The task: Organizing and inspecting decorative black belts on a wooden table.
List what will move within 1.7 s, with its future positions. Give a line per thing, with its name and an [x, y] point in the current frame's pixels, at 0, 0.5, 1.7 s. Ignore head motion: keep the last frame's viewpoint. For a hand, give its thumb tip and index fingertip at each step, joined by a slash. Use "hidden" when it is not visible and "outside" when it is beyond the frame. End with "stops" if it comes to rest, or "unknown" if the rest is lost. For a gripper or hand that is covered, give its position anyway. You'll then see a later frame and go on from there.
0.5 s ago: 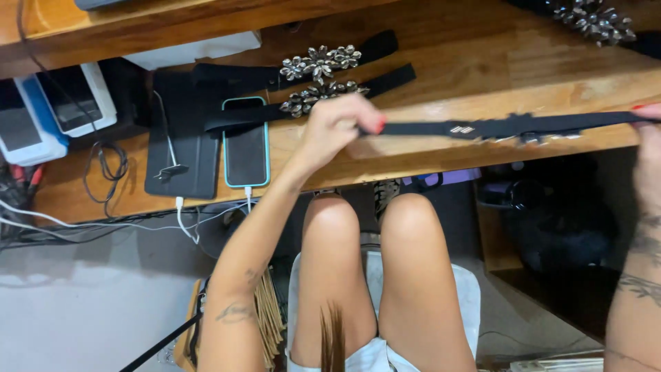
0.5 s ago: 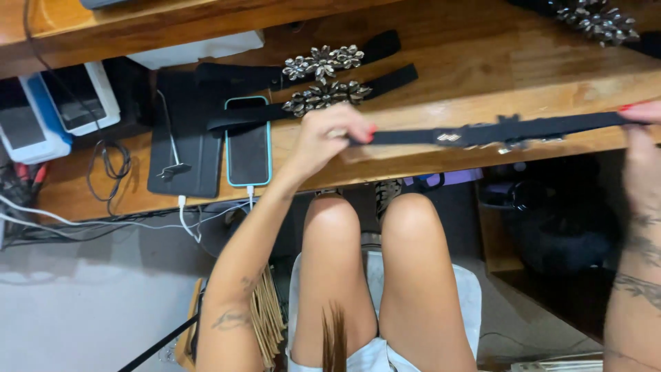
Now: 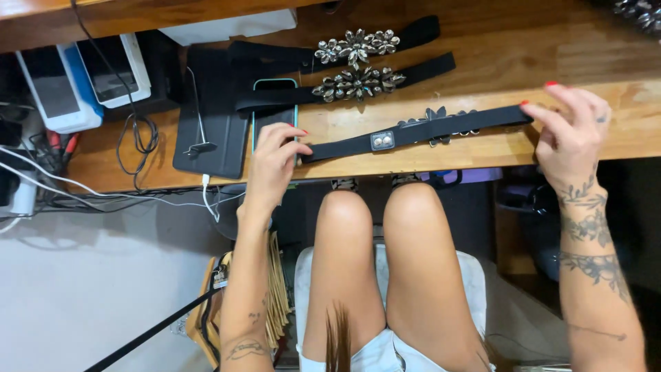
black elastic belt with jeweled ornament: [418, 132] [419, 130] [451, 108]
left hand: [288, 146]/[307, 153] [381, 143]/[378, 128] [378, 92]/[392, 111]
right hand: [557, 116]/[528, 103] [387, 145]/[387, 126] [399, 99]/[403, 94]

